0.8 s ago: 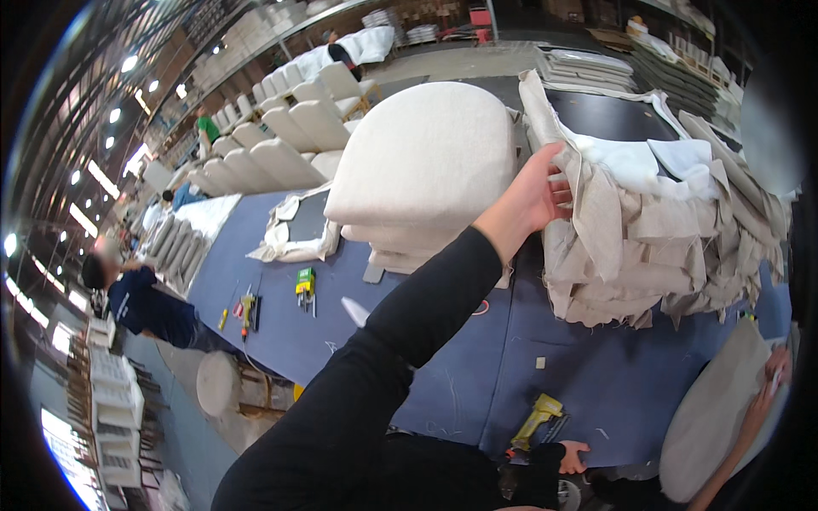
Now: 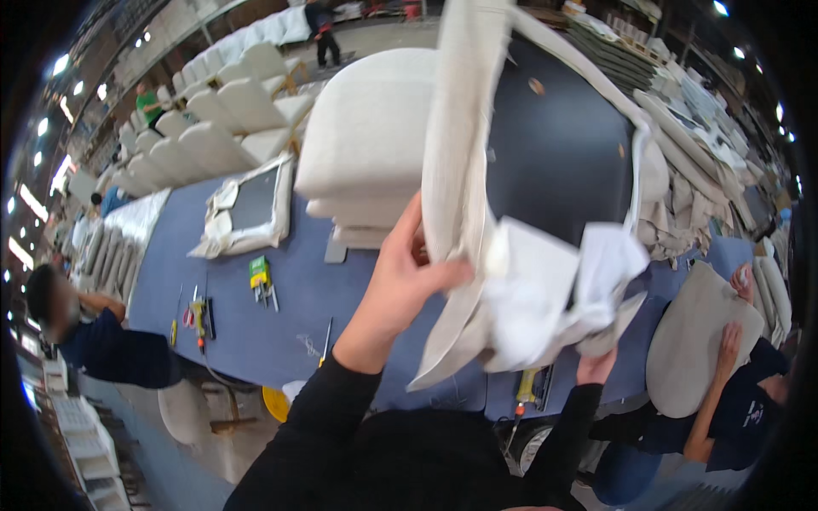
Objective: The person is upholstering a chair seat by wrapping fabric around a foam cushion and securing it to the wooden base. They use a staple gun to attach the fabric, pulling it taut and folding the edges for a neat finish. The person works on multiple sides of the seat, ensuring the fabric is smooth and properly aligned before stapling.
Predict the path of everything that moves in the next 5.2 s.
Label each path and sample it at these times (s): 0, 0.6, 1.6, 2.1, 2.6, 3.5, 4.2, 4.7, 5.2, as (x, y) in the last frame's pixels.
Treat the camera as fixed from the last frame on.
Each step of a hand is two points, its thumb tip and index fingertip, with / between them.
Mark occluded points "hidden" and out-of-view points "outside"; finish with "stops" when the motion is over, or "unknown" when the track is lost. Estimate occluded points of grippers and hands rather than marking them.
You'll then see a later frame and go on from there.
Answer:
beige fabric-covered chair seat with black base: (543, 192) (463, 369) (414, 321) (440, 347) (448, 319) (410, 316) (385, 317) (346, 320) (326, 315)
left hand: (467, 267)/(446, 191) (350, 382)/(349, 352) (351, 393)/(333, 365) (338, 386)/(323, 363) (330, 392)/(332, 380) (338, 388)/(330, 370) (345, 387)/(333, 369) (360, 374)/(356, 363) (355, 374)/(350, 361)
right hand: (612, 340)/(606, 330) (593, 325)/(579, 301) (521, 260)/(526, 239) (515, 259)/(503, 248) (478, 276)/(474, 269) (418, 247)/(417, 249) (421, 250)/(418, 250) (450, 282)/(442, 281) (419, 314)/(417, 304)

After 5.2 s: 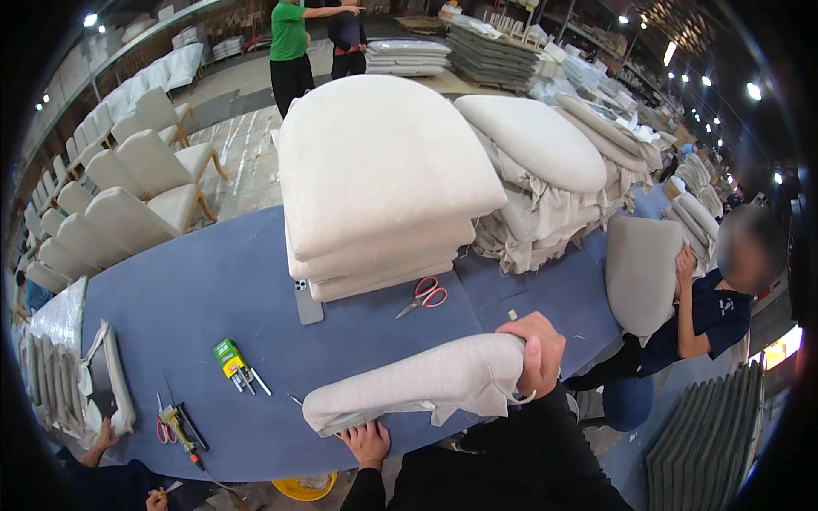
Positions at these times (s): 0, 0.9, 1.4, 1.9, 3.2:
beige fabric-covered chair seat with black base: (415, 381) (449, 365) (452, 359) (489, 341) (497, 343)
yellow and black handled screwdriver: (298, 401) (309, 428) (310, 427) (334, 443) (419, 365)
left hand: (381, 424)/(369, 414) (345, 445)/(334, 433) (339, 441)/(325, 429) (347, 443)/(342, 430) (409, 397)/(410, 365)
right hand: (528, 337)/(505, 331) (571, 329)/(547, 327) (569, 322)/(549, 316) (541, 322)/(546, 277) (526, 299)/(529, 272)

